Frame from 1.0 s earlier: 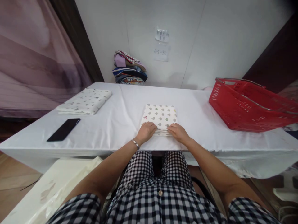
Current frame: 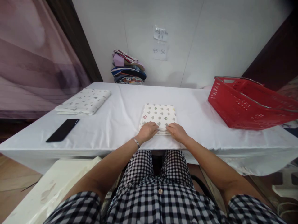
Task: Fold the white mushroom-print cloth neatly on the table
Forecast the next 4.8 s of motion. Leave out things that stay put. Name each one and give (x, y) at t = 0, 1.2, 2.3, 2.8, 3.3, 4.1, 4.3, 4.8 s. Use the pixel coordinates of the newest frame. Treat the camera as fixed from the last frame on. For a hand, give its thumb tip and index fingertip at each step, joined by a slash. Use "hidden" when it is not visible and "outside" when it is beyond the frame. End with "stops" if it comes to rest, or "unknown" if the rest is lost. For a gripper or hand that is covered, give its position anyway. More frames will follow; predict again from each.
left hand: (158, 130)/(158, 129) (158, 132)/(159, 131) (163, 128)/(164, 122) (163, 128)/(164, 122) (164, 128)/(165, 122) (145, 121)/(142, 119) (150, 124)/(143, 120) (152, 122)/(152, 118)
right hand: (168, 130)/(165, 129) (170, 132)/(165, 131) (159, 114)/(160, 110) (143, 114)/(144, 108) (156, 111)/(158, 106) (172, 124)/(175, 115) (177, 120)/(178, 112) (168, 125)/(167, 122)

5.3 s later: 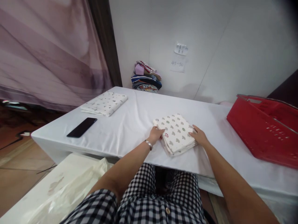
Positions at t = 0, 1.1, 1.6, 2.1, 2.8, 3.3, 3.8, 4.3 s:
left hand: (163, 129)/(157, 128) (151, 123)/(154, 121) (152, 126)/(158, 119) (162, 135)/(168, 131) (179, 153)/(181, 145) (177, 153)/(182, 147) (174, 152)/(180, 146) (170, 145)/(172, 140)
right hand: (190, 132)/(192, 125) (171, 153)/(166, 141) (170, 152)/(165, 141) (168, 151)/(164, 142) (202, 138)/(200, 134) (198, 135)/(197, 137) (194, 136)/(196, 139) (190, 140)/(189, 136)

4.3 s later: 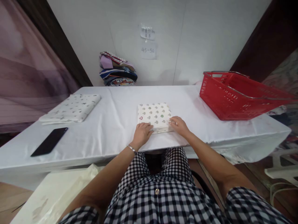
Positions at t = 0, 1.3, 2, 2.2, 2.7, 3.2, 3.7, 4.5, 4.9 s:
left hand: (153, 131)/(154, 127) (153, 130)/(155, 129) (157, 132)/(157, 128) (158, 132)/(157, 127) (159, 131)/(159, 128) (161, 131)/(162, 126) (159, 128)/(161, 127) (163, 132)/(161, 125) (162, 131)/(161, 127)
right hand: (170, 122)/(169, 119) (169, 129)/(167, 127) (168, 129)/(166, 127) (169, 128)/(167, 127) (168, 127)/(167, 127) (168, 127)/(168, 127) (168, 127)/(168, 127) (168, 126)/(165, 126) (168, 129)/(165, 128)

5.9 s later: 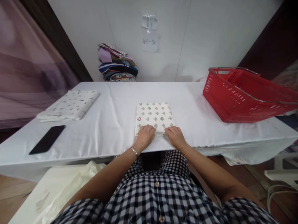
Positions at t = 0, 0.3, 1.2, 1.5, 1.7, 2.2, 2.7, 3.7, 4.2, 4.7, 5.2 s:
folded white mushroom-print cloth: (154, 117) (154, 118) (153, 119) (152, 118) (152, 118) (150, 119) (150, 119) (149, 119) (148, 119) (148, 119) (144, 117)
left hand: (154, 133)/(155, 131) (149, 133)/(152, 131) (151, 136)/(154, 135) (159, 135)/(159, 127) (160, 139)/(161, 128) (151, 135)/(153, 132) (148, 131)/(147, 123) (138, 116)/(133, 116) (139, 118)/(132, 117) (142, 123)/(135, 121) (145, 119)/(145, 119)
right hand: (168, 133)/(165, 130) (169, 132)/(165, 131) (168, 134)/(165, 132) (170, 136)/(164, 132) (167, 135)/(163, 130) (156, 134)/(156, 126) (162, 121)/(164, 115) (164, 114)/(161, 116) (163, 109)/(163, 110) (155, 117)/(153, 114) (147, 135)/(145, 123)

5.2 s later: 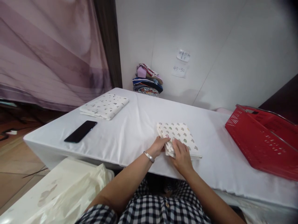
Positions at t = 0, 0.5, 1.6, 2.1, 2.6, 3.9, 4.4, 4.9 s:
folded white mushroom-print cloth: (178, 138) (178, 138) (185, 106) (166, 129) stops
left hand: (172, 138)/(169, 137) (160, 138)/(152, 129) (156, 96)/(158, 93) (146, 136)/(147, 133) (151, 137)/(155, 133) (161, 138)/(162, 136) stops
right hand: (170, 155)/(171, 141) (191, 152)/(190, 142) (203, 108)/(199, 104) (181, 141)/(176, 137) (181, 144)/(177, 138) (175, 141)/(172, 141) (176, 140)/(172, 138) (173, 142)/(172, 140)

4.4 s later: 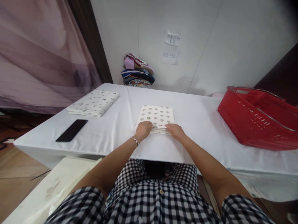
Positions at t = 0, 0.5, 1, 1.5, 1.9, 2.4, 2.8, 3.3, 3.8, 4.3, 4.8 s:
left hand: (153, 127)/(153, 128) (153, 127)/(153, 128) (153, 127)/(153, 128) (153, 127)/(153, 128) (153, 128)/(153, 129) (155, 130)/(157, 127) (155, 129)/(156, 127) (155, 130)/(155, 126) (160, 128)/(162, 128) (159, 128)/(160, 128) (151, 128)/(152, 128)
right hand: (168, 128)/(164, 127) (165, 131)/(164, 129) (166, 129)/(165, 129) (167, 129)/(165, 128) (168, 130)/(165, 130) (166, 132)/(164, 129) (169, 133)/(165, 131) (169, 131)/(166, 131) (172, 131)/(170, 131) (175, 128)/(171, 129) (175, 134)/(171, 134)

